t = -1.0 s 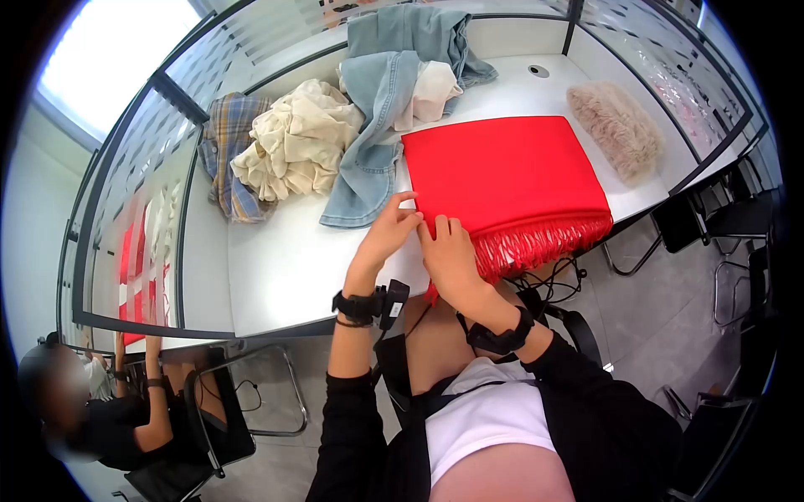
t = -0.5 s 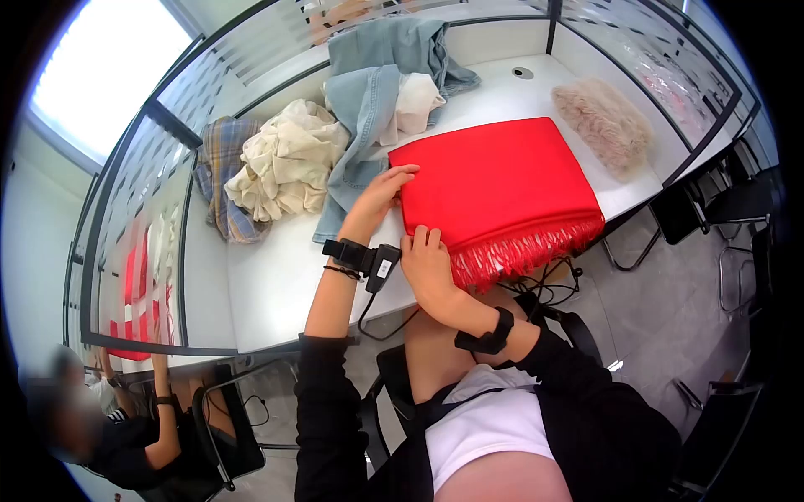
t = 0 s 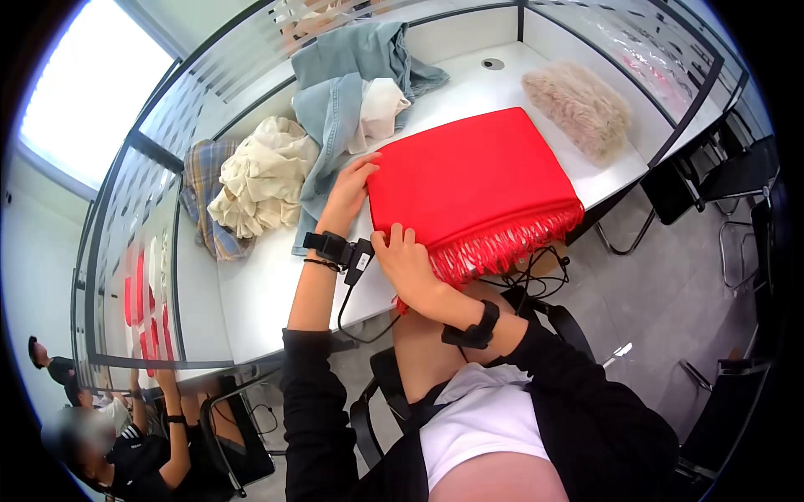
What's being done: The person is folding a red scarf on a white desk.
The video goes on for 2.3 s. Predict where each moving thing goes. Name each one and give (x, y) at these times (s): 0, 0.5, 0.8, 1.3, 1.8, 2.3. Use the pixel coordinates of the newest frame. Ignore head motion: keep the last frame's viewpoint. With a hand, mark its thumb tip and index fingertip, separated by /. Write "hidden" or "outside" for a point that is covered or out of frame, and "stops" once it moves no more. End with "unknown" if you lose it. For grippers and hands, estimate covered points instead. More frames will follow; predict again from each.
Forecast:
red fringed scarf: (472, 188) (482, 184) (509, 172) (526, 172) stops
left hand: (375, 165)/(382, 157) (388, 166)/(396, 155) (420, 115)/(428, 114) (523, 118)/(519, 112) (486, 149)/(476, 114) (541, 209)/(523, 160)
right hand: (391, 249)/(390, 239) (411, 252)/(403, 239) (482, 208)/(484, 199) (567, 190)/(570, 181) (570, 198)/(594, 189) (606, 149)/(621, 127)

